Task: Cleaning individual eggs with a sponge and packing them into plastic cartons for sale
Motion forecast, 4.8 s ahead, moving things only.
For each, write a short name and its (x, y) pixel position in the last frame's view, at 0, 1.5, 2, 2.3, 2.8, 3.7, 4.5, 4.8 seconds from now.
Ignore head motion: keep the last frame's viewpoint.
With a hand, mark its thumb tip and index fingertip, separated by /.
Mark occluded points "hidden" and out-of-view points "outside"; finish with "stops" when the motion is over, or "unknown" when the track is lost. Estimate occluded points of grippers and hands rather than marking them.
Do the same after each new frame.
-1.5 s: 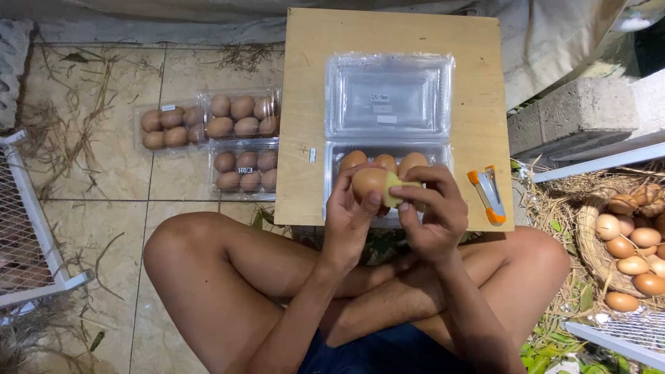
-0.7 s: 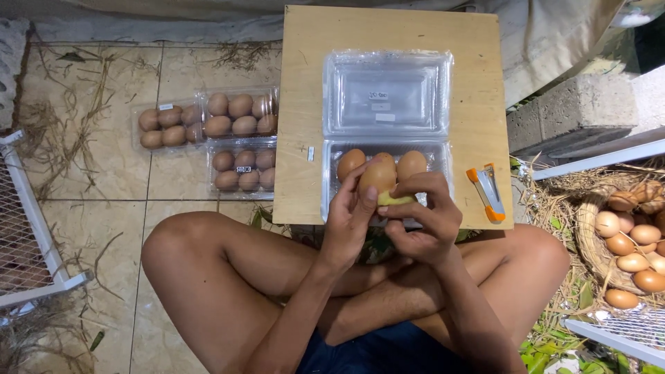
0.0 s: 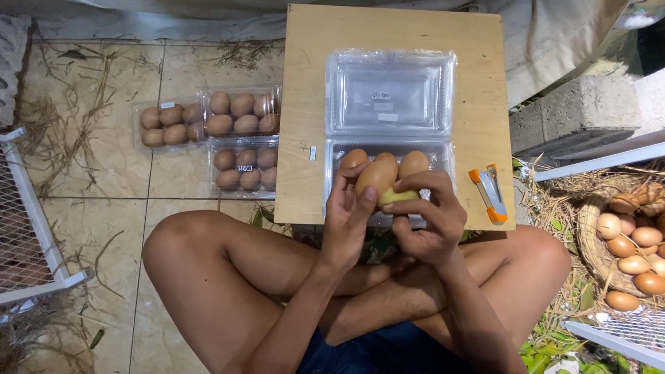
brown egg: (376, 180) (379, 188) (377, 185) (381, 189) (381, 193) (382, 189) (386, 197) (392, 202)
small yellow sponge: (398, 196) (402, 190) (401, 184) (408, 184) (406, 194) (403, 190) (411, 189) (411, 183)
left hand: (371, 189)/(367, 162) (386, 193)/(386, 161) (390, 201)/(375, 154) (388, 200)/(383, 158) (400, 209)/(385, 169) (393, 200)/(383, 167) (406, 219)/(387, 176) (407, 228)/(381, 177)
right hand: (398, 201)/(386, 209) (406, 199)/(396, 197) (413, 184)/(400, 180) (413, 187)/(403, 188) (411, 202)/(401, 202) (406, 199)/(397, 198) (420, 192)/(408, 191) (422, 187)/(408, 183)

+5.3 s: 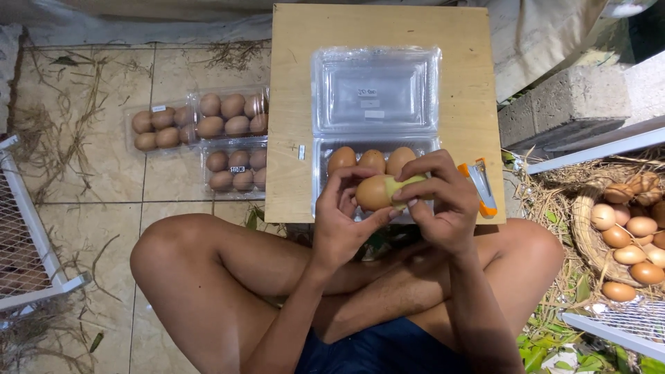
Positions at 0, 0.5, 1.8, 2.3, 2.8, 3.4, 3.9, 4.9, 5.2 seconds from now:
brown egg: (375, 192) (372, 185) (359, 192) (357, 187) (357, 181) (362, 195) (359, 193) (359, 185) (356, 188)
small yellow sponge: (400, 188) (395, 184) (379, 191) (381, 180) (386, 187) (387, 182) (383, 199) (380, 183) (379, 178)
left hand: (398, 212)/(373, 169) (395, 210)/(369, 168) (383, 213)/(354, 158) (369, 199)/(359, 153) (374, 199)/(354, 162) (389, 216)/(361, 164) (384, 212)/(362, 169) (360, 198)/(343, 145) (366, 197)/(360, 153)
right hand: (404, 191)/(395, 195) (403, 189)/(392, 185) (384, 200)/(372, 201) (389, 182)/(376, 178) (394, 190)/(386, 189) (396, 183)/(386, 181) (387, 203)/(380, 200) (388, 184)/(381, 178) (392, 181)/(383, 174)

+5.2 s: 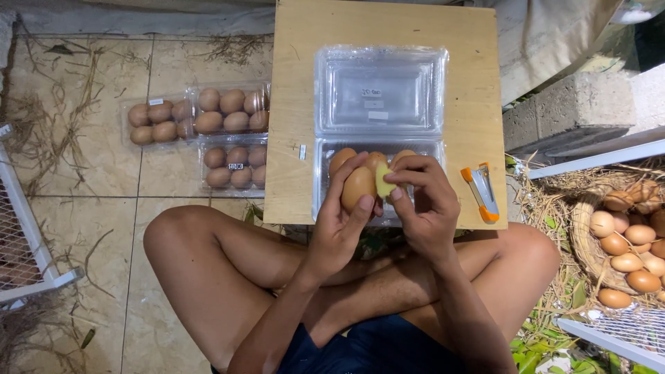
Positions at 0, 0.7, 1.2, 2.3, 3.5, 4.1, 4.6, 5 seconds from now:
small yellow sponge: (382, 180) (372, 200) (378, 177) (377, 204) (375, 202) (367, 209) (375, 185) (381, 189)
left hand: (369, 199)/(364, 154) (341, 188)/(347, 153) (357, 193)/(363, 153) (348, 192)/(365, 160) (353, 186)/(361, 156) (335, 173)/(363, 158) (378, 201)/(359, 158) (382, 206)/(357, 149)
right hand: (396, 184)/(387, 176) (377, 203)/(371, 199) (389, 181)/(377, 175) (382, 209)/(373, 206) (384, 204)/(375, 202) (370, 213)/(363, 214) (385, 193)/(375, 185) (387, 197)/(380, 193)

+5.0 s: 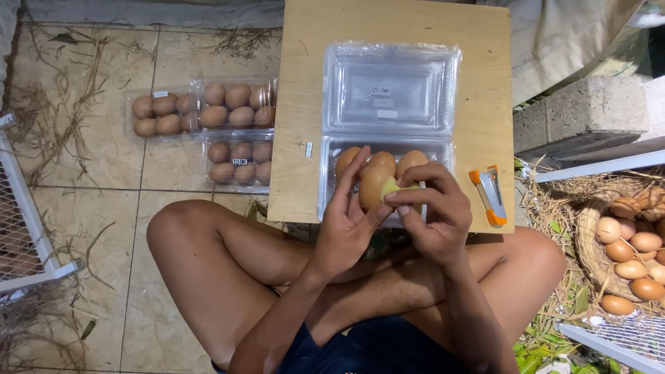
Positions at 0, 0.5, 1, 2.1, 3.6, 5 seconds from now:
brown egg: (375, 188) (379, 188) (361, 189) (373, 196) (342, 200) hidden
small yellow sponge: (391, 191) (404, 178) (389, 199) (406, 190) (463, 232) outside
pale tan egg: (608, 230) (608, 230) (608, 230) (608, 230) (608, 230) (631, 241)
left hand: (391, 208)/(366, 149) (381, 200)/(380, 164) (375, 197)/(366, 157) (384, 209)/(381, 166) (358, 213)/(365, 180) outside
right hand: (397, 200)/(389, 195) (418, 182)/(405, 170) (400, 198)/(390, 193) (373, 205)/(382, 176) (449, 240)/(439, 226) outside

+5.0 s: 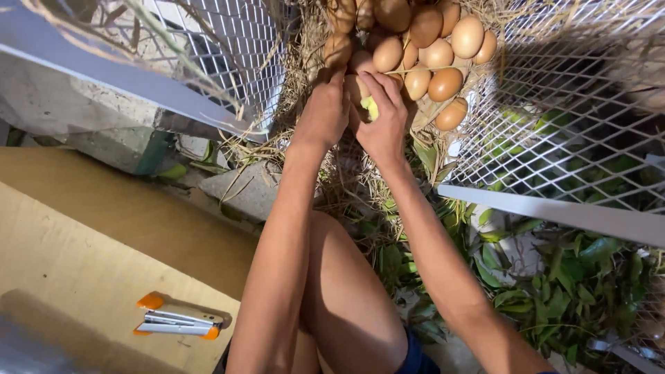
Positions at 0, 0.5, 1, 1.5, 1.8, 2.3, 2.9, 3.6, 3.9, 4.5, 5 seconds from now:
small yellow sponge: (370, 107) (370, 120) (355, 164) (290, 339) outside outside outside outside outside outside outside
pale tan egg: (352, 91) (357, 99) (347, 129) (294, 248) (199, 369) outside outside outside outside outside outside
left hand: (342, 98)/(342, 69) (354, 110)/(347, 81) (336, 145)/(330, 124) (239, 341)/(220, 293) outside outside outside outside outside outside outside
right hand: (350, 104)/(360, 73) (352, 114)/(357, 87) (335, 156)/(335, 133) (241, 352)/(256, 290) outside outside outside outside outside outside outside

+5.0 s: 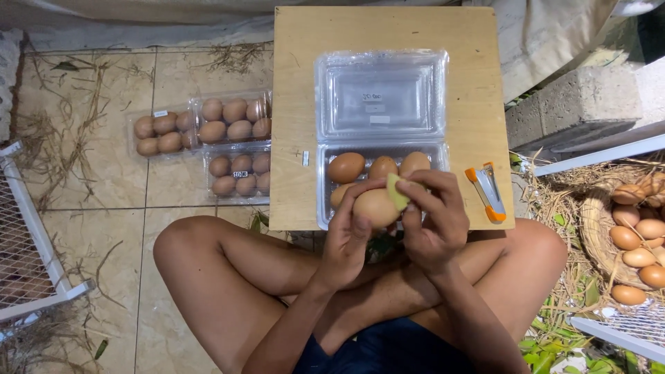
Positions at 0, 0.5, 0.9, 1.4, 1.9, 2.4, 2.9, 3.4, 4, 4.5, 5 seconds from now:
small yellow sponge: (397, 192) (395, 215) (390, 204) (393, 216) (398, 202) (402, 203) (387, 221) (384, 198) (381, 213) (368, 233) (386, 200)
pale tan egg: (376, 208) (370, 207) (372, 206) (372, 207) (376, 207) (389, 221) (375, 202) (363, 201) (360, 205) (363, 204) (365, 202)
left hand: (367, 216)/(384, 182) (358, 200)/(376, 186) (354, 197)/(383, 179) (359, 201)/(382, 178) (378, 211)/(382, 170) (401, 235)/(406, 193) (361, 203)/(385, 174) (346, 196)/(369, 170) (348, 201)/(367, 177) (339, 197)/(363, 180) (359, 206)/(366, 177)
right hand: (410, 196)/(396, 185) (388, 227)/(377, 223) (399, 207)/(387, 198) (398, 230)/(385, 232) (398, 211)/(389, 209) (419, 200)/(401, 189) (385, 230)/(379, 233) (388, 202)/(383, 198) (385, 214)/(379, 214) (359, 249)/(362, 247) (396, 208)/(389, 197)

